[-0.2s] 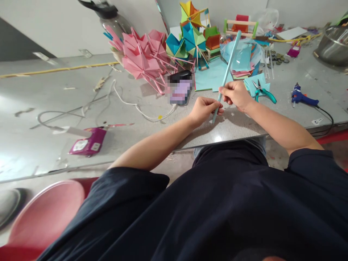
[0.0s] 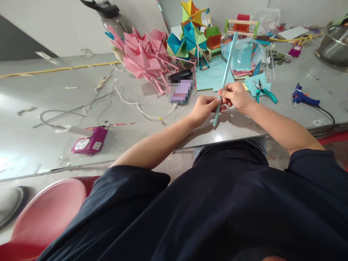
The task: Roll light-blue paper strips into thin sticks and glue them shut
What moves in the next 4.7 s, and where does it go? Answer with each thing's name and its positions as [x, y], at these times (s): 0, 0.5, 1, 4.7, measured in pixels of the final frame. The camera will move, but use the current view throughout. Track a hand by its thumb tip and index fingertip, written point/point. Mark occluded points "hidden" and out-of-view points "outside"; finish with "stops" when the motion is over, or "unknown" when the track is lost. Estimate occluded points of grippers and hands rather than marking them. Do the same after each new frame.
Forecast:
light-blue folded paper strip: [225, 79] [221, 87] [219, 95] [200, 119]
left hand: [224, 100]/[222, 106] [221, 97]/[222, 104] [220, 100]/[220, 104] [213, 99]/[215, 101]

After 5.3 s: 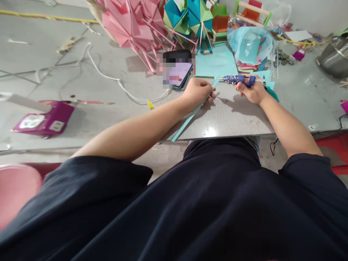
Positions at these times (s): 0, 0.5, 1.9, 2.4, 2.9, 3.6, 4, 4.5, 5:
light-blue folded paper strip: [197, 109] [198, 110] [198, 111] [198, 111] [200, 110] [201, 111] [200, 117] [201, 126] [200, 128]
dark blue hot glue gun: [243, 80] [238, 83] [242, 80] hidden hidden [240, 74] [239, 75] [234, 81] [232, 81]
left hand: [210, 90]/[214, 92] [213, 91]/[214, 94] [214, 92]/[214, 94] [214, 92]/[213, 94] [218, 93]/[219, 86] [217, 101]/[221, 95] [219, 96]/[220, 95] [219, 100]/[219, 102] [221, 99]/[220, 101]
right hand: [236, 83]/[236, 89] [229, 88]/[235, 93] [229, 85]/[235, 88] unknown

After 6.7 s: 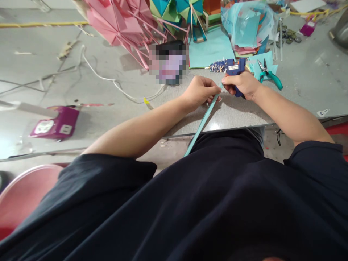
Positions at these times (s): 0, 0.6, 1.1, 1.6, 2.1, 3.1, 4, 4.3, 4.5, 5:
light-blue folded paper strip: [203, 122] [205, 119] [204, 117] [204, 115] [204, 114] [202, 118] [196, 107] [194, 110] [194, 112] [200, 99]
dark blue hot glue gun: [231, 67] [231, 66] [233, 65] [233, 64] [233, 64] [231, 66] [233, 63] [232, 65] [232, 66] [240, 59]
left hand: [220, 91]/[215, 92] [213, 75]/[212, 81] [210, 76]/[204, 84] [215, 81]/[214, 85] [215, 79]/[216, 84] [220, 89]/[218, 90] [220, 83]/[216, 87] [217, 88]/[216, 91] [219, 87]/[215, 91] [215, 92]/[218, 92]
right hand: [215, 81]/[226, 84] [218, 80]/[224, 84] [219, 78]/[226, 81] [220, 77]/[226, 81] [220, 77]/[226, 81] [218, 79]/[224, 83] [220, 76]/[226, 81] [219, 78]/[224, 83] [216, 78]/[224, 83] [223, 68]/[232, 76]

